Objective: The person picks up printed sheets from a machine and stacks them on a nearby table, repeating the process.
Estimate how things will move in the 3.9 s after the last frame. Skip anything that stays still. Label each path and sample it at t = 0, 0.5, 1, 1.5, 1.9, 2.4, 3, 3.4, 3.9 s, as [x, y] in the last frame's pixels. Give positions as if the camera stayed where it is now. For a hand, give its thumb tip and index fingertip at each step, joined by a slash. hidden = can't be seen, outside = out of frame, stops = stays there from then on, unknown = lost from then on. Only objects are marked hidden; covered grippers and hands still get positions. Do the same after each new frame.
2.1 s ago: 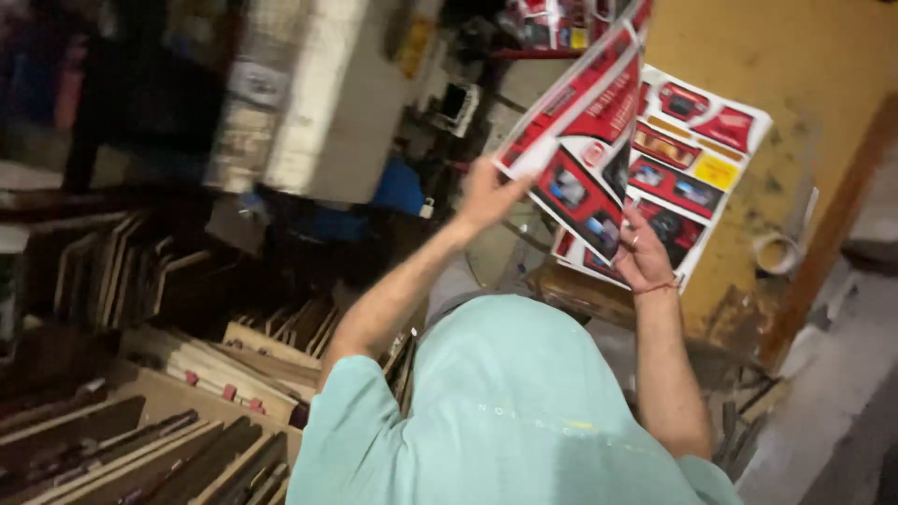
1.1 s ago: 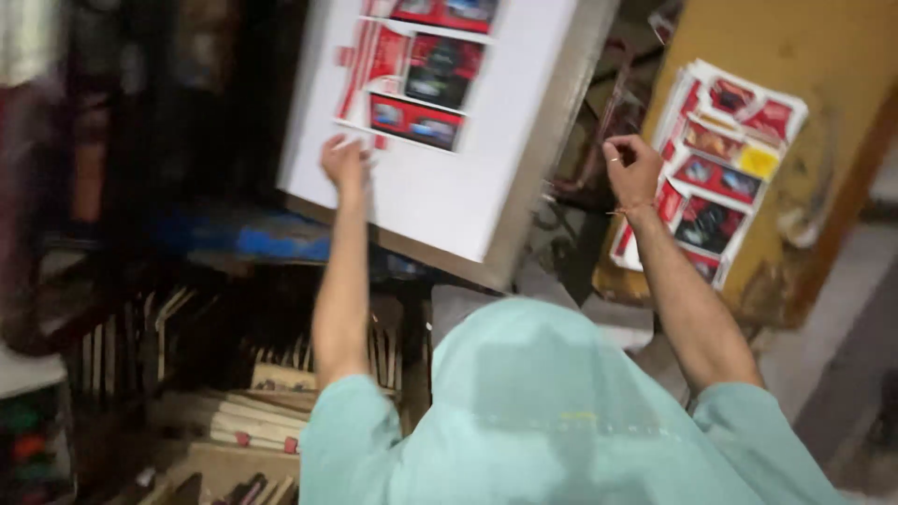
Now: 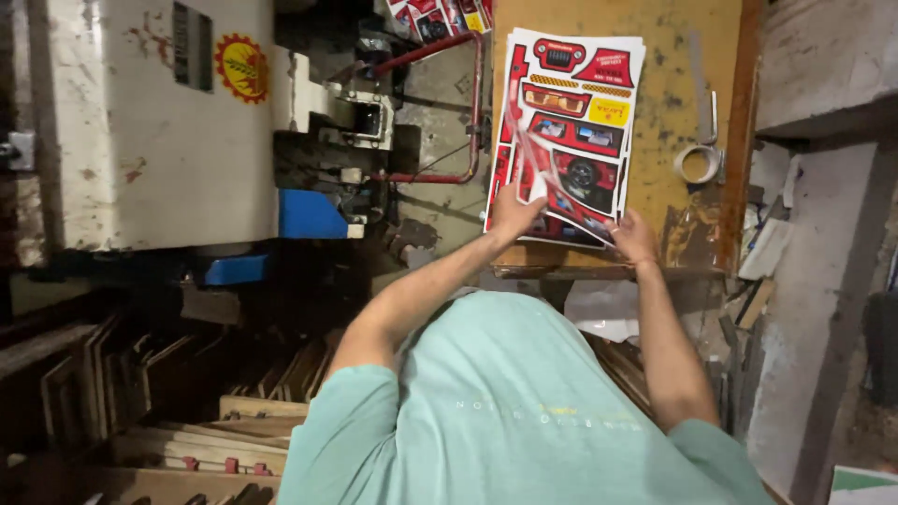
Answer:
red printed sticker sheet: [568, 147] [309, 66] [247, 47] [132, 65] [132, 65] [132, 65] [132, 65] [132, 65] hidden
red printed sticker sheet: hidden [578, 130] [578, 130] [578, 130] [597, 133] [577, 138] [322, 56] [304, 49] [257, 57]
left hand: [543, 199]/[540, 195] [316, 165]/[311, 150] [270, 143]/[264, 146] [218, 166]/[205, 158] [438, 205]/[435, 196] [548, 197]/[545, 187] [284, 161]/[279, 148] [271, 144]/[265, 145] [237, 166]/[224, 163]
right hand: [605, 225]/[622, 210] [441, 160]/[436, 133] [382, 130]/[386, 110] [506, 147]/[519, 161] [520, 206]/[533, 210] [607, 219]/[617, 212] [420, 143]/[417, 119] [374, 126]/[378, 112] [463, 121]/[470, 120]

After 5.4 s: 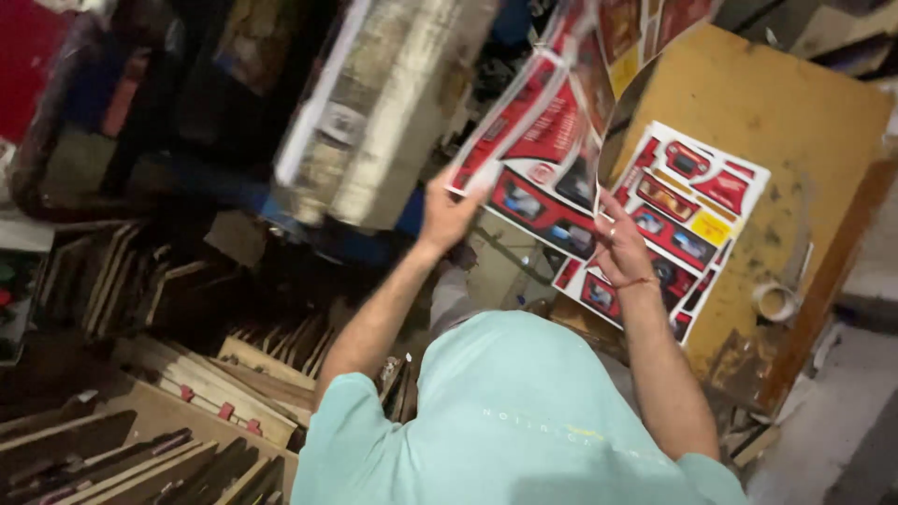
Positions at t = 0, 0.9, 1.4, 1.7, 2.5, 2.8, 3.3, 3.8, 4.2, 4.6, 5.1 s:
red printed sticker sheet: [568, 126] [466, 63] hidden hidden hidden hidden hidden hidden hidden hidden hidden
red printed sticker sheet: [673, 231] [673, 231] [697, 228] [696, 224] [638, 120] [464, 45] [456, 55] hidden hidden hidden hidden
red printed sticker sheet: hidden hidden hidden hidden [666, 225] [666, 225] [666, 225] [688, 231] [673, 216] [662, 217] [664, 216]
left hand: [491, 188]/[490, 163] [380, 137]/[372, 133] [443, 199]/[438, 183] [579, 291]/[583, 272] [527, 195]/[527, 174] [392, 132]/[388, 126] [386, 129]/[381, 131] [419, 165]/[414, 152] [565, 276]/[555, 252] [586, 272]/[566, 247] [586, 268]/[545, 233]
right hand: [598, 219]/[593, 190] [553, 154]/[556, 146] [588, 261]/[603, 271] [604, 253]/[609, 262] [629, 235]/[629, 205] [502, 145]/[506, 128] [503, 139]/[506, 125] [572, 259]/[601, 264] [566, 252]/[596, 255] [581, 252]/[595, 251] [600, 260]/[617, 250]

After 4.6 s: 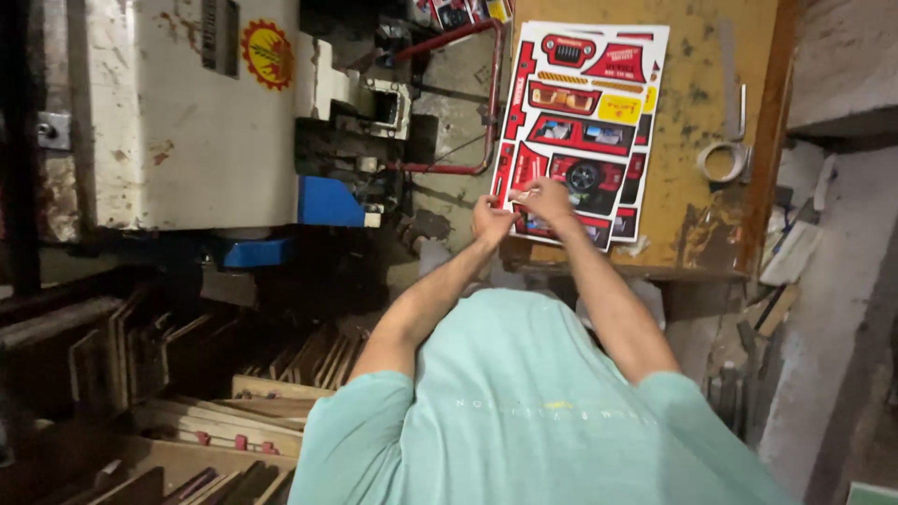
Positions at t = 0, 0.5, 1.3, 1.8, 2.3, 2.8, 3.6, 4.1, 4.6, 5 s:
red printed sticker sheet: [578, 133] [577, 132] [593, 129] [580, 132] [584, 139] [539, 143] [293, 24] [187, 35] stops
red printed sticker sheet: hidden hidden hidden hidden hidden [600, 132] [600, 132] [603, 141] [573, 126] [561, 135]
left hand: [525, 214]/[502, 196] [525, 210]/[476, 190] [540, 235]/[507, 192] [540, 201]/[529, 193] [496, 206]/[493, 203] [521, 163]/[515, 145] [275, 115]/[263, 118] [290, 173]/[294, 177] [489, 199]/[486, 198] [527, 179]/[524, 168]
right hand: [510, 196]/[527, 190] [529, 199]/[549, 181] [545, 203]/[562, 204] [549, 198]/[559, 196] [561, 244]/[580, 211] [571, 213]/[560, 209] [374, 90]/[375, 77] [564, 207]/[613, 188] [565, 231]/[598, 208] [586, 221]/[593, 208]

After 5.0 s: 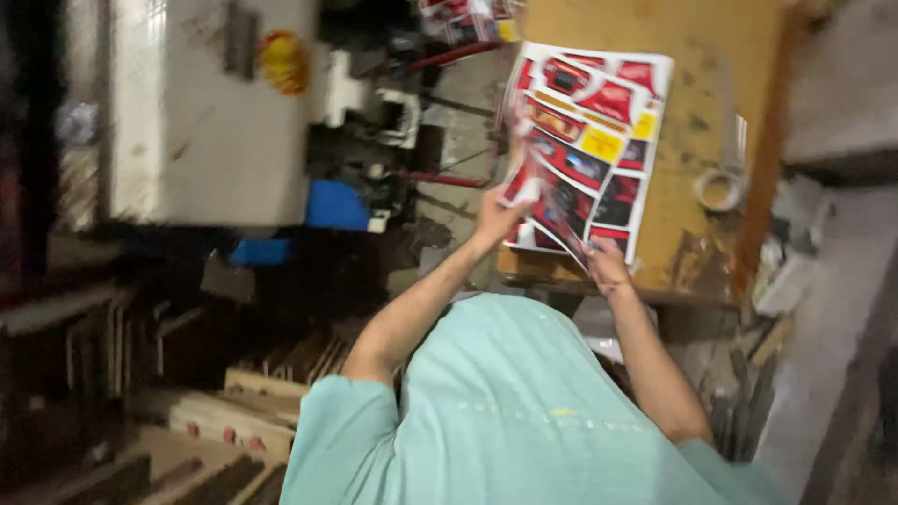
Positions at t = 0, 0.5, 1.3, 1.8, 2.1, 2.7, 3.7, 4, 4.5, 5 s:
red printed sticker sheet: [564, 161] [353, 64] [304, 62] hidden hidden hidden hidden hidden hidden hidden
red printed sticker sheet: [624, 161] [624, 161] [624, 161] [614, 153] [604, 149] [489, 136] [127, 6] [127, 6] hidden hidden
red printed sticker sheet: hidden hidden hidden hidden hidden [587, 156] [587, 156] [607, 150] [605, 146] [556, 133]
left hand: [528, 202]/[526, 191] [285, 146]/[277, 133] [258, 146]/[247, 145] [399, 201]/[395, 190] [545, 267]/[547, 248] [464, 184]/[461, 168] [299, 148]/[289, 144] [265, 159]/[255, 150] [547, 269]/[547, 253] [543, 200]/[533, 188]
right hand: [583, 246]/[591, 233] [409, 141]/[404, 115] [443, 120]/[449, 118] [527, 226]/[540, 227] [531, 223]/[543, 223] [538, 218]/[528, 189] [449, 125]/[452, 117] [527, 229]/[548, 233] [540, 225]/[549, 225] [579, 232]/[570, 214]

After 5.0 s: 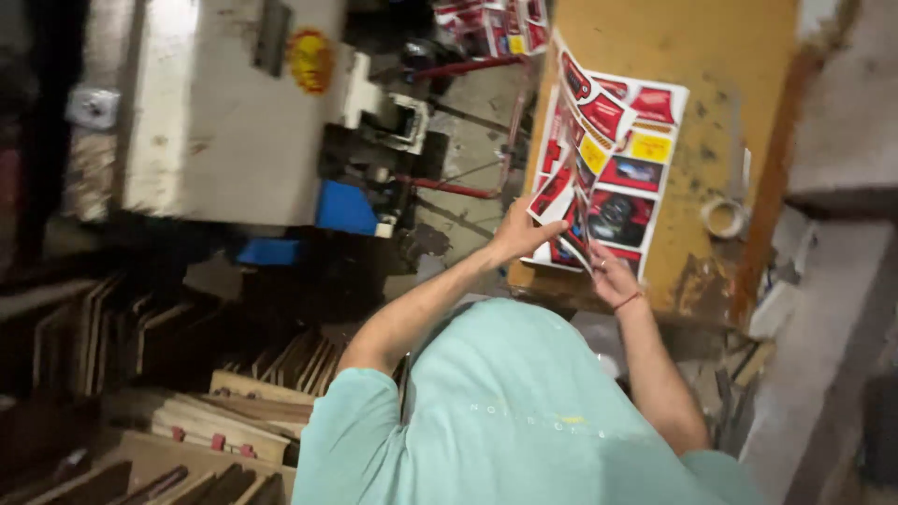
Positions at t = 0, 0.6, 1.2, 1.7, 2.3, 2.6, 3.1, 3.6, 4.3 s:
red printed sticker sheet: [578, 161] [340, 50] [326, 43] hidden hidden hidden hidden hidden hidden
red printed sticker sheet: [629, 175] [629, 175] [629, 175] [632, 181] [600, 175] [585, 156] [387, 56] [383, 67] hidden
left hand: [564, 227]/[552, 213] [308, 140]/[305, 141] [298, 137]/[294, 137] [374, 191]/[373, 180] [566, 248]/[560, 240] [558, 226]/[559, 207] [314, 139]/[308, 135] [307, 145]/[302, 145] [439, 210]/[436, 195]
right hand: [589, 256]/[580, 238] [413, 137]/[421, 117] [436, 124]/[434, 111] [534, 247]/[548, 246] [603, 254]/[613, 247] [593, 252]/[584, 233] [416, 139]/[423, 119] [417, 135]/[417, 118] [550, 240]/[557, 241]

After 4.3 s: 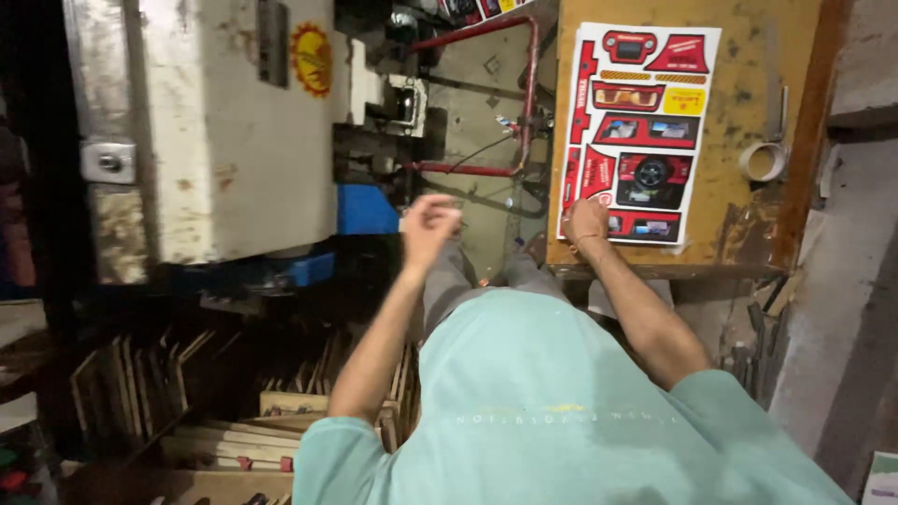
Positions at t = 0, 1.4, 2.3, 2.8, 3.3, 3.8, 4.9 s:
red printed sticker sheet: [641, 133] [367, 63] hidden hidden hidden hidden hidden
red printed sticker sheet: hidden [596, 136] [646, 142] [637, 142] [579, 123] [342, 64] hidden
red printed sticker sheet: hidden hidden hidden hidden [630, 127] [630, 127] [647, 141]
left hand: [457, 215]/[450, 199] [310, 166]/[305, 169] [286, 208]/[273, 196] [590, 255]/[588, 240] [579, 192]/[568, 171] [318, 167]/[312, 163] [433, 207]/[426, 193]
right hand: [565, 217]/[573, 217] [418, 134]/[420, 118] [560, 229]/[580, 230] [585, 220]/[589, 218] [612, 210]/[598, 194] [420, 137]/[421, 114] [566, 217]/[573, 217]

